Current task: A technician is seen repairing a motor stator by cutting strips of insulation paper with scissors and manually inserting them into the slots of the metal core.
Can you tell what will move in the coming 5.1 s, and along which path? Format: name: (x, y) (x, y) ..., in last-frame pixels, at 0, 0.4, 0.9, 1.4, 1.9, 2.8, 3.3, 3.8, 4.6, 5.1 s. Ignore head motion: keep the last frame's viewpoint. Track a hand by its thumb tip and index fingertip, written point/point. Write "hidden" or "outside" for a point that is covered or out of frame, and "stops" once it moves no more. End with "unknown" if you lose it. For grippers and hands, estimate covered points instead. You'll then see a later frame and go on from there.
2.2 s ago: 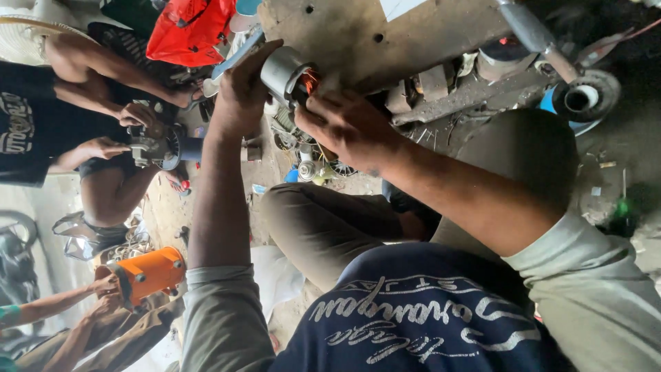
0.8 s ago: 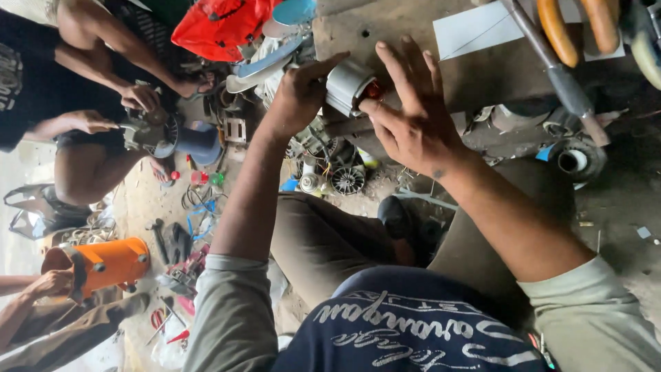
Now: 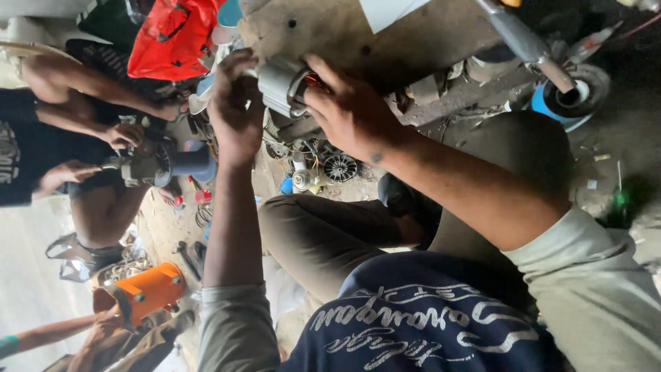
metal motor stator with copper windings: (284, 86) (274, 91) (271, 92) (278, 99) (272, 91) (272, 97) (275, 108) (271, 97) (280, 100) (281, 88)
left hand: (253, 94)/(256, 66) (271, 121)/(258, 101) (270, 108)/(266, 82) (271, 124)/(264, 97) (271, 115)/(261, 89) (269, 119)/(262, 92) (267, 129)/(261, 108) (268, 116)/(261, 104) (258, 116)/(263, 101) (264, 100)/(267, 88)
right hand: (312, 107)/(310, 95) (311, 109)/(310, 109) (305, 111)/(293, 95) (310, 115)/(310, 111) (301, 109)/(299, 100) (308, 117)/(299, 98) (306, 118)/(301, 104) (304, 118)/(300, 101) (313, 118)/(316, 109) (300, 117)/(294, 100)

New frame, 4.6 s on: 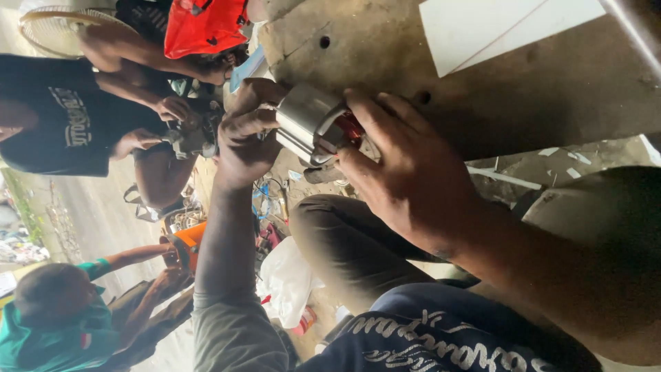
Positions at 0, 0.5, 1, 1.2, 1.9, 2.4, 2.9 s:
metal motor stator with copper windings: (314, 124) (315, 106) (310, 101) (309, 104) (310, 95) (313, 97) (324, 77)
left hand: (289, 132)/(293, 123) (295, 117)/(299, 105) (336, 152)/(297, 91) (344, 157)/(294, 92) (334, 143)/(291, 84) (287, 124)/(294, 75) (268, 100)/(262, 59)
right hand: (352, 158)/(357, 152) (337, 147)/(331, 129) (334, 138)/(335, 132) (346, 143)/(323, 125) (340, 141)/(332, 133) (348, 135)/(341, 134) (506, 35)/(491, 26)

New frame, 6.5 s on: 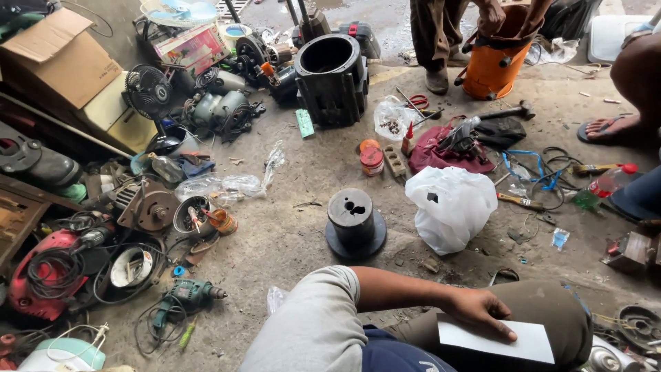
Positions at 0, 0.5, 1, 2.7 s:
white insulation paper sheet: (496, 337) (484, 324) (484, 325) (549, 332)
left hand: (509, 337)/(505, 340) (497, 324)/(489, 327) (498, 325)/(484, 326) (568, 329)/(562, 315)

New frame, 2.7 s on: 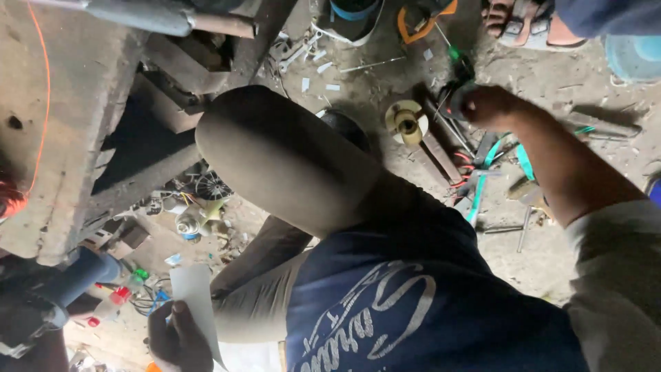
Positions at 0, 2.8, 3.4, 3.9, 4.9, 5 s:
white insulation paper sheet: (196, 310) outside outside outside outside outside
orange-handled scissors: hidden hidden (198, 152) (155, 159) (210, 148) (62, 183)
left hand: (178, 306)/(179, 308) outside outside outside outside outside

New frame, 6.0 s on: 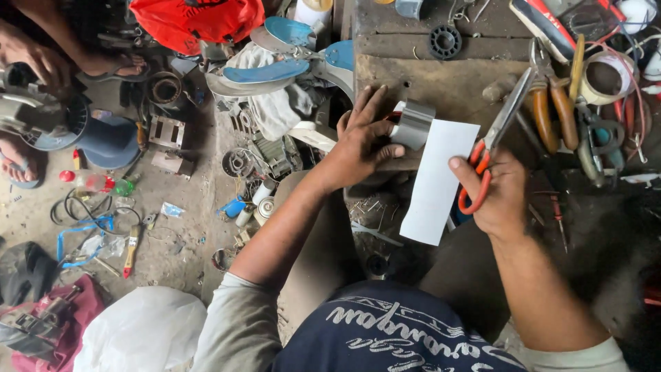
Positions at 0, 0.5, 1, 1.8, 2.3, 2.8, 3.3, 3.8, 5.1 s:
metal motor stator with copper windings: (412, 124) (410, 112) (414, 111) (408, 108) hidden hidden hidden hidden hidden
white insulation paper sheet: (440, 182) (407, 167) (411, 161) (403, 160) (401, 141) (425, 135) (442, 136) (446, 102) (448, 102)
orange-handled scissors: (491, 145) (442, 137) (451, 140) (444, 137) (476, 159) (476, 179) (483, 165) (482, 168) (474, 159)
left hand: (409, 147)/(399, 133) (408, 144)/(403, 139) (409, 143)/(405, 136) (407, 139)/(396, 118) (425, 112)/(419, 112) (450, 115)/(448, 111) (467, 118)/(466, 115) (482, 79)/(477, 78) (489, 91)/(487, 45)
right hand: (447, 162)/(464, 168) (418, 146)/(435, 150) (427, 151)/(437, 148) (423, 148)/(434, 142) (467, 167)/(454, 146) (474, 188)/(464, 192) (476, 167)/(469, 179) (479, 174)/(468, 175) (470, 162)/(463, 177)

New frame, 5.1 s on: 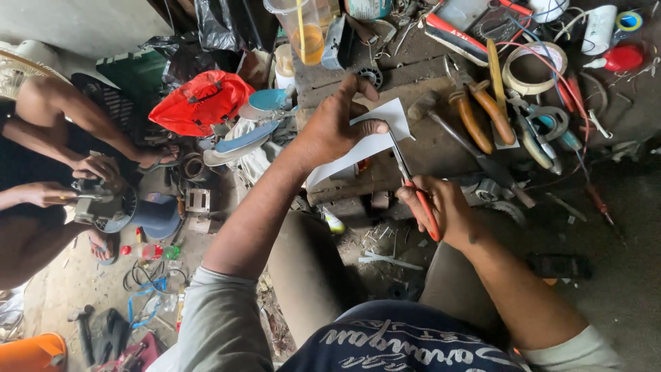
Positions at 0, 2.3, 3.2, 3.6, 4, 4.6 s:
metal motor stator with copper windings: hidden hidden hidden (301, 178) (313, 186) (309, 189)
small curled piece of white insulation paper: hidden hidden hidden (359, 222) (354, 201) (321, 213)
left hand: (387, 129)/(376, 95) (339, 271)/(330, 270) (332, 279)/(324, 266) (319, 224)/(298, 207) (319, 206)/(318, 177) (313, 213)/(297, 187)

